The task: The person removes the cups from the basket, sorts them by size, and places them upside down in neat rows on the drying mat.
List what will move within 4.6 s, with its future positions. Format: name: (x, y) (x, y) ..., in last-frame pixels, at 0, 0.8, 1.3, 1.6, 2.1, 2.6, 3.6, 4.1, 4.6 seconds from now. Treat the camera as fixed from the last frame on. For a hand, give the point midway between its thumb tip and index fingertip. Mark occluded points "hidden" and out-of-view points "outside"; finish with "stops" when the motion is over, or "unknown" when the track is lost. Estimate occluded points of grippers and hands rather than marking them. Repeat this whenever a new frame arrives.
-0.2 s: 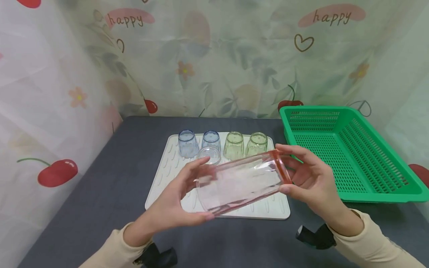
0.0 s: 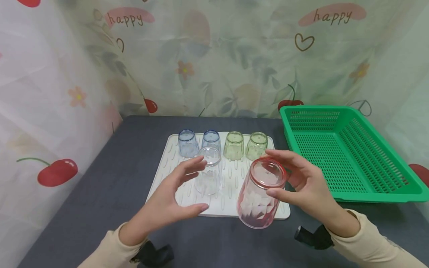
tall pink glass cup: (261, 192) (259, 189) (257, 186) (256, 186) (256, 185) (257, 178) (252, 172) stops
left hand: (206, 180) (197, 177) (191, 180) (188, 183) (183, 190) (183, 196) unknown
right hand: (266, 168) (262, 166) (260, 166) (258, 166) (257, 165) (259, 160) (252, 158) (253, 155) (252, 154)

